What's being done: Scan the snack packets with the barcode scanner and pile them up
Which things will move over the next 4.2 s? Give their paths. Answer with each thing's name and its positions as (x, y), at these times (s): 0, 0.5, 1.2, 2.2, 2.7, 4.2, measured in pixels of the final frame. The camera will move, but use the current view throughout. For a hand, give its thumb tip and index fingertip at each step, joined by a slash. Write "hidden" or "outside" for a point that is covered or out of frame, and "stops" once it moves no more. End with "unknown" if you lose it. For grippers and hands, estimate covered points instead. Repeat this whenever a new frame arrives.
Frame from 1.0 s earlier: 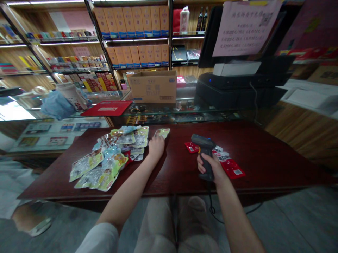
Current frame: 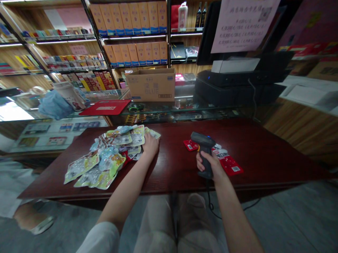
black barcode scanner: (205, 149) (208, 147) (206, 149) (205, 150) (205, 149) (251, 162)
red and white snack packet: (190, 145) (190, 145) (180, 126) (170, 125) hidden (151, 136)
red and white snack packet: (217, 149) (217, 149) (217, 149) (217, 149) (217, 149) (207, 139)
left hand: (158, 138)/(151, 137) (191, 144)/(186, 138) (182, 128)/(179, 126) (170, 124)/(170, 126) (150, 131)/(147, 129) (207, 145)/(204, 139)
right hand: (200, 152)/(201, 154) (204, 149)/(205, 153) (201, 150)/(198, 146) (201, 151)/(197, 148) (200, 152)/(197, 148) (245, 163)/(242, 161)

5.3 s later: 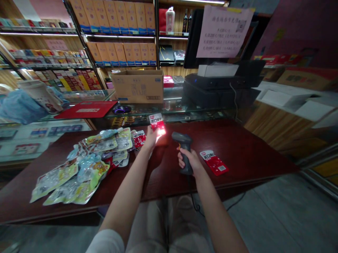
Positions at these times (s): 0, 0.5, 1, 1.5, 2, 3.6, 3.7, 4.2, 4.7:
black barcode scanner: (184, 148) (186, 149) (186, 149) (186, 149) (224, 157) (190, 147) (185, 147) (183, 151) (184, 152)
red and white snack packet: (157, 125) (154, 126) (143, 134) (142, 133) (139, 138) stops
red and white snack packet: (214, 162) (214, 162) (214, 162) (214, 162) (214, 162) (159, 129) (156, 129) stops
left hand: (160, 127)/(156, 127) (153, 130)/(150, 127) (144, 136)/(140, 130) (149, 135)/(145, 135) (196, 148)/(194, 145) (158, 125)/(155, 122) (154, 126)/(151, 123) stops
right hand: (180, 148)/(179, 149) (181, 150)/(178, 148) (181, 151)/(179, 148) (181, 150)/(179, 148) (218, 158)/(215, 156) (185, 148)/(182, 147) (181, 148)/(178, 148) (179, 152)/(177, 152) (180, 153)/(177, 152)

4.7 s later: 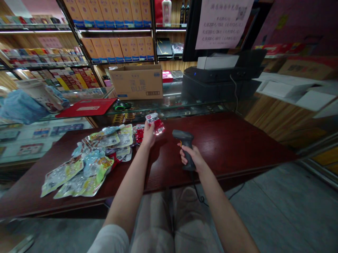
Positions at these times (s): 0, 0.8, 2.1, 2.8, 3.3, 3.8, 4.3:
black barcode scanner: (185, 145) (186, 145) (187, 145) (186, 144) (185, 144) (186, 143) (183, 137)
red and white snack packet: (156, 124) (157, 125) (153, 128) (145, 132) (151, 136) stops
left hand: (154, 121)/(152, 116) (155, 122)/(154, 121) (151, 126)/(152, 125) (144, 129)/(146, 126) (147, 132)/(148, 127) (127, 139)/(129, 134) (76, 151)/(69, 146)
right hand: (181, 145)/(179, 145) (182, 146)/(179, 144) (182, 146)/(180, 145) (181, 147)/(179, 145) (186, 144)/(179, 144) (187, 143)/(179, 144) (184, 135)/(176, 136)

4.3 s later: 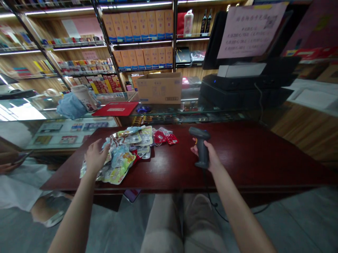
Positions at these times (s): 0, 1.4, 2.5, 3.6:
black barcode scanner: (201, 142) (175, 132) (208, 135) (191, 146)
pile of assorted snack packets: (119, 153) (144, 149) (170, 150) (167, 147)
left hand: (107, 144)/(101, 140) (141, 137)/(138, 135) (164, 138)/(156, 132) (192, 165)/(193, 147)
right hand: (203, 140)/(194, 140) (174, 130)/(171, 133) (207, 133)/(203, 135) unknown

